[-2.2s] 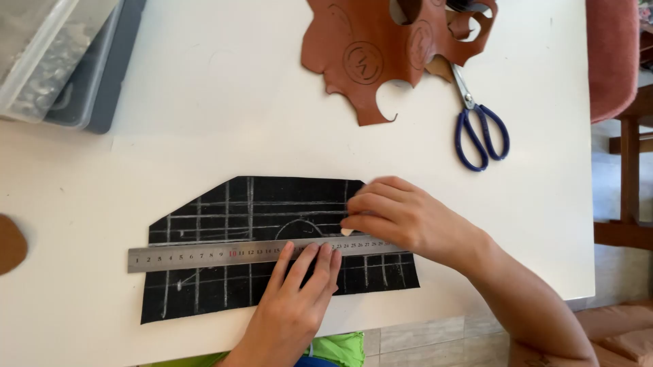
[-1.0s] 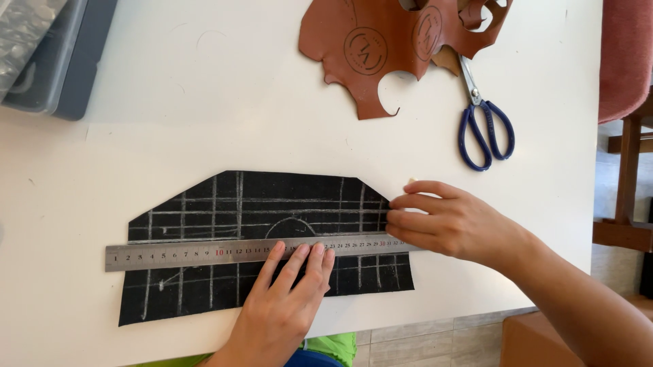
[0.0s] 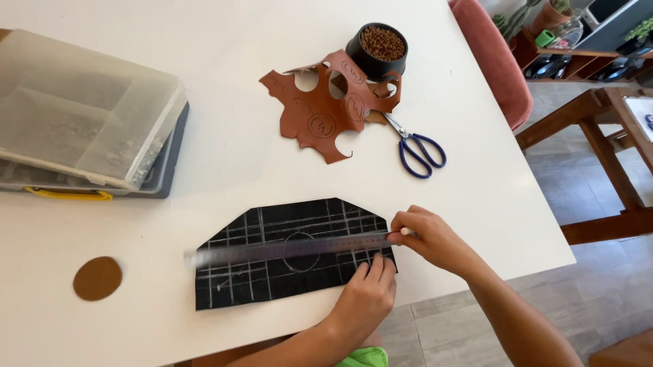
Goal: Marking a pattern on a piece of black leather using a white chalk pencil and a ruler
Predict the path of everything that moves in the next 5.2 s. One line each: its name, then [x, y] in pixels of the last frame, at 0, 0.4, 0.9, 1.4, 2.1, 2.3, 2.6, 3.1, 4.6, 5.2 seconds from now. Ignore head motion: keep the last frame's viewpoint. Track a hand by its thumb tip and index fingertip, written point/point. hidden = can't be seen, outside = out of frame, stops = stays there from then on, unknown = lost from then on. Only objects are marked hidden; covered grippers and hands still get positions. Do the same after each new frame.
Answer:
black leather piece with chalk grid: [294, 253] [295, 256] [282, 245] [265, 235] [255, 238] [246, 255] [244, 260] [242, 258] [238, 254] [238, 254]
steel ruler: [294, 248] [381, 144] [380, 162] stops
white chalk pencil: [407, 231] [461, 208] [452, 214] [449, 215] [390, 233] [383, 229] [353, 219] [345, 211] [348, 219] [346, 217]
left hand: [386, 280]/[386, 273] [376, 333]/[396, 322] [166, 315]/[200, 290] [213, 281]/[215, 237] [278, 276]/[289, 209] [276, 292]/[284, 222] [278, 284]/[284, 217] [277, 286]/[284, 217] [270, 282]/[283, 217] [270, 282]/[282, 217]
right hand: [390, 236]/[397, 238] [448, 203]/[452, 209] [439, 207]/[444, 216] [440, 215]/[445, 196] [394, 237]/[396, 233] [387, 234]/[388, 227] [355, 218]/[353, 215] [345, 208]/[344, 206] [344, 218]/[346, 215] [341, 217]/[343, 214]

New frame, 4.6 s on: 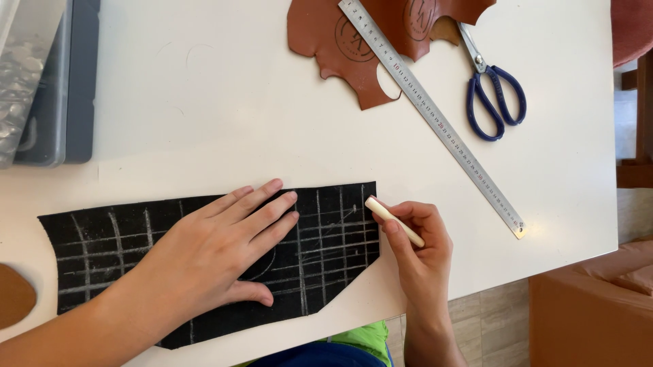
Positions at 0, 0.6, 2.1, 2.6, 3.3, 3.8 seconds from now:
black leather piece with chalk grid: [222, 261] [222, 261] [222, 266] [239, 275] [240, 276] [232, 271]
white chalk pencil: [395, 222] [394, 222] [395, 223] [350, 225] [325, 229] [368, 207]
left hand: [272, 302]/[294, 213] [272, 303]/[293, 214] [269, 303]/[295, 244] [301, 312]/[306, 236] [288, 319]/[306, 230] [290, 321]/[310, 236]
right hand: [389, 221]/[392, 213] [387, 221]/[390, 215] [389, 222]/[392, 214] [341, 224]/[345, 219] [314, 223]/[320, 219] [360, 200]/[362, 203]

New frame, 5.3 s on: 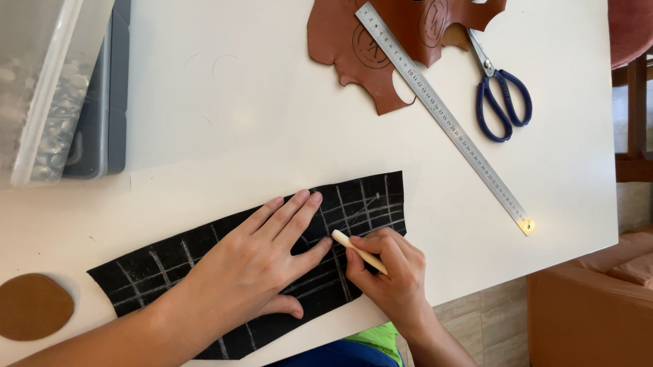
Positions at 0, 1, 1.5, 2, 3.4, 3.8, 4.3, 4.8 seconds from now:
white chalk pencil: [360, 252] [363, 255] [407, 236] [406, 243] [365, 297] [376, 290] [369, 292] [369, 295]
left hand: [299, 317]/[327, 237] [297, 316]/[325, 234] [298, 316]/[326, 235] [290, 314]/[322, 234] [285, 314]/[321, 235] [315, 311]/[333, 288] [313, 310]/[332, 282] [314, 310]/[333, 283]
right hand: [348, 244]/[357, 244] [352, 250]/[363, 250] [397, 231]/[406, 232] [394, 238]/[403, 240] [352, 290]/[368, 293] [361, 287]/[374, 283] [355, 287]/[371, 287] [355, 291]/[371, 290]

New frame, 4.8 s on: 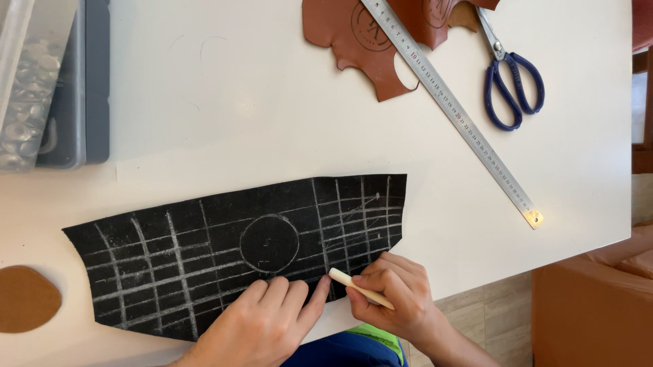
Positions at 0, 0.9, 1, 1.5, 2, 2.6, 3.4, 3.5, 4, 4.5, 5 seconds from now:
black leather piece with chalk grid: [242, 255] [241, 255] [241, 254] [241, 254] [241, 254] [240, 253] [239, 252] [239, 252] [251, 255] [267, 257] [266, 255]
white chalk pencil: [361, 288] [359, 292] [358, 291] [360, 287] [381, 266] [410, 245] [401, 247] [400, 249] [453, 235] [400, 226] [385, 232]
left hand: [305, 304]/[325, 276] [304, 305]/[321, 279] [303, 303]/[322, 279] [301, 303]/[324, 278] [298, 301]/[325, 278] [292, 300]/[324, 279] [290, 300]/[321, 280] [289, 300]/[321, 280] [264, 278]/[303, 212] [286, 280]/[303, 205] [283, 280]/[300, 203]
right hand: [347, 285]/[364, 284] [344, 285]/[359, 286] [343, 287]/[360, 287] [345, 282]/[363, 283] [366, 258]/[383, 262] [396, 241]/[408, 242] [388, 242]/[401, 245] [386, 244]/[399, 246] [463, 241]/[461, 242] [391, 221]/[396, 217] [377, 226]/[384, 222]

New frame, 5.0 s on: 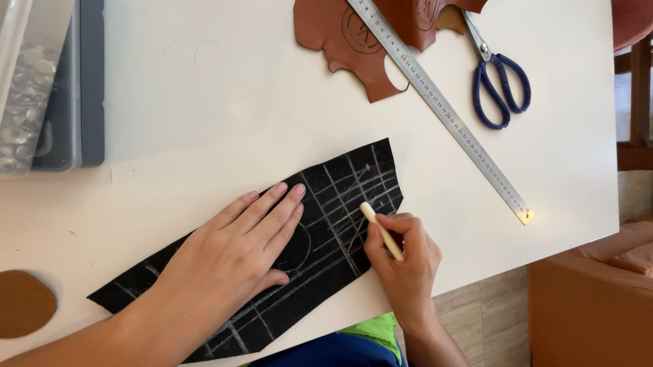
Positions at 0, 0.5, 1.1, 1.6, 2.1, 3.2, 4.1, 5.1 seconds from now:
black leather piece with chalk grid: [265, 257] [266, 258] [237, 260] [234, 263] stops
white chalk pencil: [382, 231] [355, 251] [403, 229] [417, 228] [374, 263] [381, 239] [390, 234] [366, 245]
left hand: [282, 281]/[298, 205] [283, 282]/[298, 204] [250, 287]/[295, 220] [335, 218]/[358, 204] [333, 216]/[356, 203] [337, 209]/[357, 199] stops
right hand: [374, 226]/[380, 222] [345, 242]/[353, 241] [396, 225]/[400, 217] [407, 223]/[406, 219] [362, 260]/[369, 254] [370, 236]/[377, 230] [376, 231]/[384, 229] [354, 241]/[362, 236]

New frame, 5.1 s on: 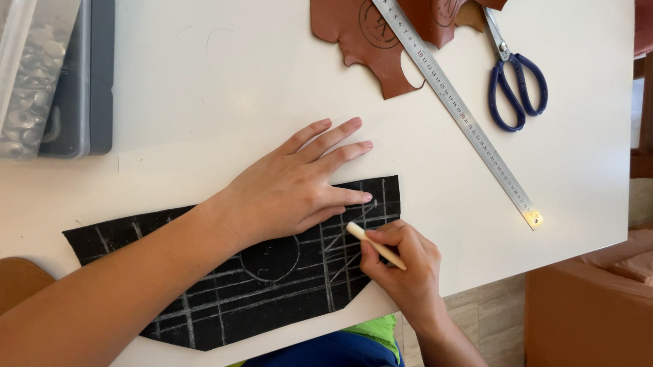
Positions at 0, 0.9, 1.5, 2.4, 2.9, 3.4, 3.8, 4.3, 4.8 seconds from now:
white chalk pencil: [377, 246] [485, 216] [532, 228] [539, 234] stops
left hand: [347, 207]/[367, 199] [350, 205]/[379, 195] [231, 359]/[215, 333] [96, 336]/[87, 331] [95, 332]/[90, 327] [102, 327]/[99, 340] [109, 320]/[103, 335] [107, 317]/[102, 333] [106, 322]/[100, 338]
right hand: [364, 241]/[373, 236] [488, 225]/[493, 232] [539, 237]/[539, 247] [546, 245]/[543, 254] stops

